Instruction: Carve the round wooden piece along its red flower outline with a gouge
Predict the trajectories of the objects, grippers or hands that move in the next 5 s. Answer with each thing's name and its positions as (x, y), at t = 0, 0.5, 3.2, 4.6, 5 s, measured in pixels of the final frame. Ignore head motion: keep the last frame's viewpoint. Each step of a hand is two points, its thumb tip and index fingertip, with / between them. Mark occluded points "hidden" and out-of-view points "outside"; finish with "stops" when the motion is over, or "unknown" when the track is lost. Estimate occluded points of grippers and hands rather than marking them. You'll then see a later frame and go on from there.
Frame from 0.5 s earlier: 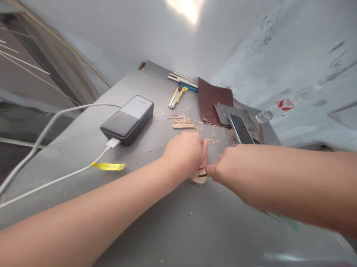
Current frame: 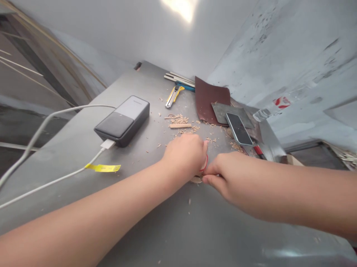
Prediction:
wooden-handled carving gouge: hidden (217, 185) (210, 180) hidden hidden
left hand: (205, 142)/(197, 156) (206, 143)/(199, 156) (212, 148)/(201, 152) stops

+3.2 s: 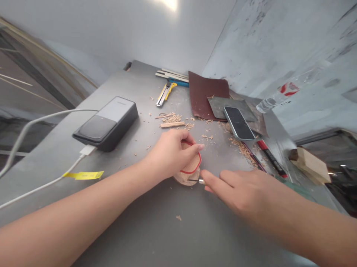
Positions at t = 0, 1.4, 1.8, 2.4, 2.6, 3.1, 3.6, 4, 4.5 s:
wooden-handled carving gouge: (202, 182) hidden hidden (205, 184) (203, 183) (202, 183) (202, 184) (202, 188) (205, 169)

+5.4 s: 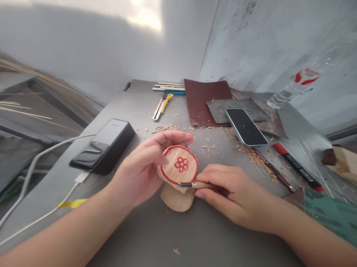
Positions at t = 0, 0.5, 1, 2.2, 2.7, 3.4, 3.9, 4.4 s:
round wooden piece with red flower outline: (179, 165) (181, 162) (185, 155) (177, 140) (175, 146) (172, 165) (177, 170) (184, 156)
wooden-handled carving gouge: (203, 185) (204, 177) (212, 163) (220, 169) (221, 171) (216, 188) (212, 189) (217, 172)
left hand: (172, 157)/(185, 138) (174, 169)/(185, 132) (195, 176)/(192, 137) (186, 143)/(184, 128) (163, 120)/(183, 134) (176, 140)/(190, 157) (184, 153)/(185, 158) (184, 158)/(192, 135)
right hand: (199, 192)/(192, 190) (202, 182)/(197, 192) (213, 167)/(207, 179) (213, 176)/(203, 161) (219, 178)/(215, 165) (217, 195)/(202, 182) (217, 200)/(199, 184) (234, 184)/(226, 181)

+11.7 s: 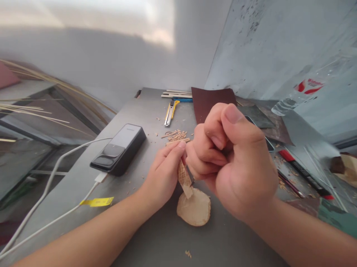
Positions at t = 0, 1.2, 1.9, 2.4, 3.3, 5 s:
round wooden piece with red flower outline: (185, 177) (177, 174) (180, 171) (180, 159) hidden hidden
left hand: (192, 149)/(182, 161) (186, 161)/(194, 151) (181, 156)/(183, 149) (188, 148)/(184, 142) unknown
right hand: (211, 100)/(231, 146) (187, 193)/(240, 209) (219, 129)/(243, 164) (208, 136)/(228, 167) (193, 124)/(207, 158) (172, 149)/(201, 174)

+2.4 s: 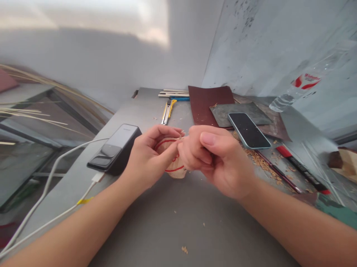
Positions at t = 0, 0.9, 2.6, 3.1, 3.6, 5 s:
right hand: (196, 131)/(218, 162) (182, 121)/(198, 154) (160, 145)/(191, 170) (192, 134)/(201, 170) (172, 127)/(192, 156) (190, 107)/(202, 140)

